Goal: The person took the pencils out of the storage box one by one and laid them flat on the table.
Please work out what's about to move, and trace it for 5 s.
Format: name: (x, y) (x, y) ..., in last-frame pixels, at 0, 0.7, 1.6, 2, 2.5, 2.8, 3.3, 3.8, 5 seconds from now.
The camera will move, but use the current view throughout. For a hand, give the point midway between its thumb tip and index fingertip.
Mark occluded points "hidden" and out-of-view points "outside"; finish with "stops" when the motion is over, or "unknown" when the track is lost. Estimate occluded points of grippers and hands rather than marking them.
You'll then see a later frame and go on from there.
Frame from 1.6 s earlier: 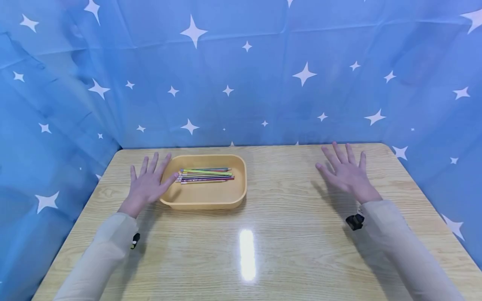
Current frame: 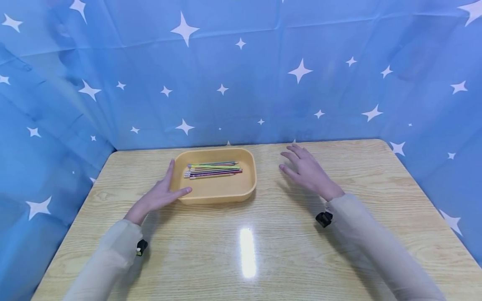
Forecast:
lime green pencil: (215, 167) (215, 167) (215, 167) (214, 164) (216, 168) (216, 170) (217, 169) (222, 168) (275, 165)
right hand: (287, 159) (254, 162) (227, 165) (224, 165) (228, 168) (226, 170) (225, 170) (229, 169) (280, 166)

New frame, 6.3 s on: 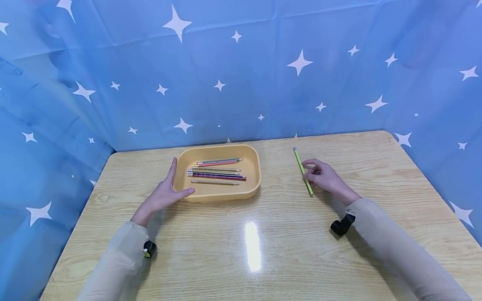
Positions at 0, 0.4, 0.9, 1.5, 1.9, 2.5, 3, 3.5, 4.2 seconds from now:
right hand: (310, 169) (308, 170) (309, 171) (311, 167) (305, 162) (275, 159) (248, 164) (225, 173) (211, 181)

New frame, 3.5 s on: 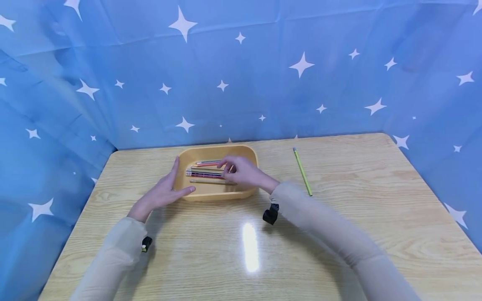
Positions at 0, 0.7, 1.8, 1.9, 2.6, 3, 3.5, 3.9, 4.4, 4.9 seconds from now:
tan wooden pencil: (214, 183) (214, 183) (214, 181) (214, 182) (213, 178) (217, 172) (228, 169) (247, 169) (276, 172) (307, 168)
right hand: (227, 172) (212, 180) (218, 178) (218, 179) (214, 176) (219, 169) (230, 166) (250, 165) (281, 167) (311, 163)

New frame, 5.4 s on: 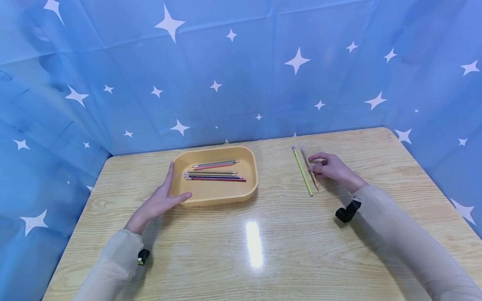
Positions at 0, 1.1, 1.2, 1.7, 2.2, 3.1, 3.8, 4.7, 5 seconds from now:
right hand: (315, 163) (313, 165) (313, 165) (314, 166) (315, 160) (273, 157) (238, 167) (220, 178) (219, 181)

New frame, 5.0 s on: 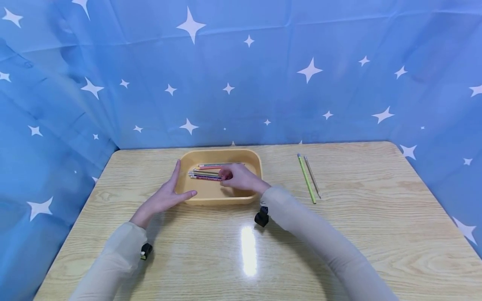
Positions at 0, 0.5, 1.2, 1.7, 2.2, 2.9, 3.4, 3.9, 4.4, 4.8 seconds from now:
dark red striped pencil: (220, 180) (219, 181) (220, 186) (220, 188) (220, 186) (224, 172) (245, 164) (275, 165) (300, 169) (321, 173)
right hand: (225, 181) (227, 180) (228, 182) (225, 185) (223, 185) (227, 170) (248, 161) (278, 160) (304, 164) (324, 169)

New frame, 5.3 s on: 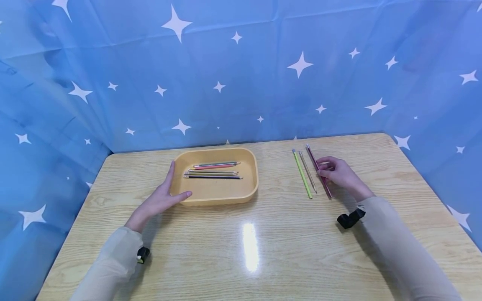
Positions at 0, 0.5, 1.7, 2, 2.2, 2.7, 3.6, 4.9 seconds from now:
right hand: (323, 167) (321, 168) (321, 169) (322, 166) (319, 164) (306, 164) (275, 162) (230, 170)

